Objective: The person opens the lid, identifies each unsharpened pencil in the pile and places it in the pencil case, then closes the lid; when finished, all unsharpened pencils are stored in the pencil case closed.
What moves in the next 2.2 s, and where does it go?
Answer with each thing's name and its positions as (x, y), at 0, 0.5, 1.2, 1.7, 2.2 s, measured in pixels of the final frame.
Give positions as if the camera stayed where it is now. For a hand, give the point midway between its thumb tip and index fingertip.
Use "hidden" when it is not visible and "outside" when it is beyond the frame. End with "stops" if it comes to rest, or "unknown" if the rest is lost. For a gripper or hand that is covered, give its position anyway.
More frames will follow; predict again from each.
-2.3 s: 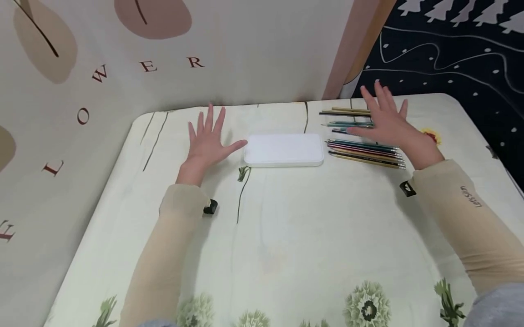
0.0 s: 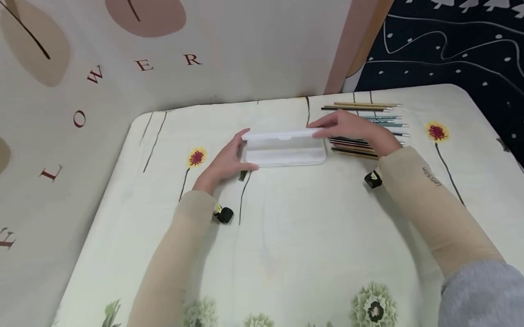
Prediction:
white plastic pencil case: (285, 148) (285, 137) stops
right hand: (305, 130) (315, 102) (315, 98) (335, 89) (356, 87)

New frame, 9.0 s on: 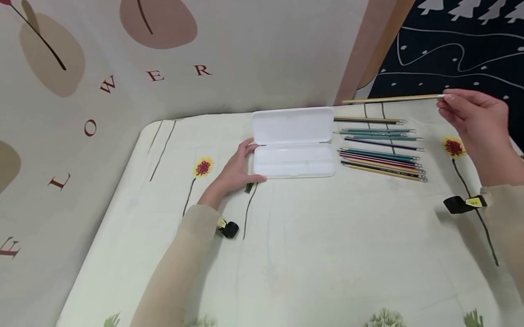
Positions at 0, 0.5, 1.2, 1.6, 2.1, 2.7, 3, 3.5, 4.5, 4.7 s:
yellow unsharpened pencil: (394, 98) (382, 104) (352, 117) (337, 126) (321, 138) (310, 147) (308, 148) (303, 151) (292, 157) (292, 157)
right hand: (442, 91) (427, 97) (392, 108) (375, 114) (353, 124) (341, 132) (337, 133) (329, 140) stops

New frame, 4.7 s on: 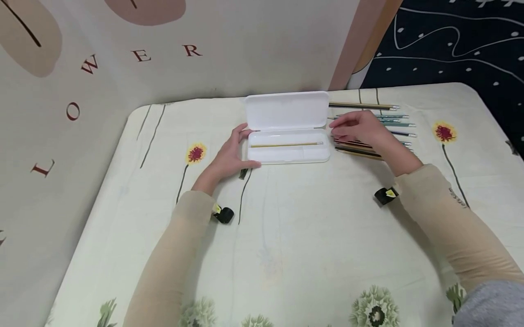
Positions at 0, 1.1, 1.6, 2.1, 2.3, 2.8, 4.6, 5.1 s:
yellow unsharpened pencil: (364, 105) (364, 105) (364, 105) (364, 105) (364, 105) (364, 105) (368, 105) (374, 100)
right hand: (325, 128) (351, 107) (372, 99) (386, 95) (390, 94) (397, 97) (398, 105) (405, 97)

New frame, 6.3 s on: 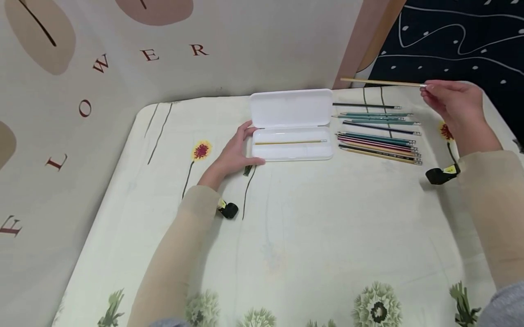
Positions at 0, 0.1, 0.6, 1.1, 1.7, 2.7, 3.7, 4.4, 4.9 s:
yellow unsharpened pencil: (384, 83) (382, 81) (370, 81) (342, 92) (312, 120) (299, 133) (291, 130) stops
right hand: (422, 81) (421, 80) (410, 80) (380, 89) (344, 109) (326, 123) (334, 120) (355, 111) (375, 106)

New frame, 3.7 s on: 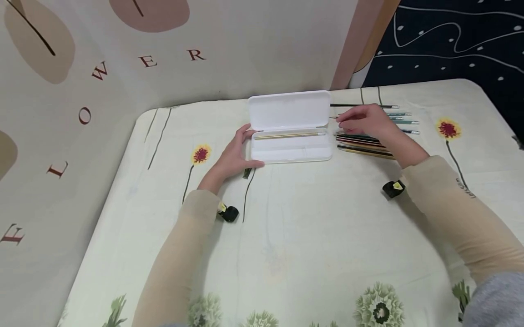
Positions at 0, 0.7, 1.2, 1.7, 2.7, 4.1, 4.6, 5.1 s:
right hand: (331, 121) (352, 112) (372, 106) (393, 101) (395, 96) (390, 102) (398, 98) unknown

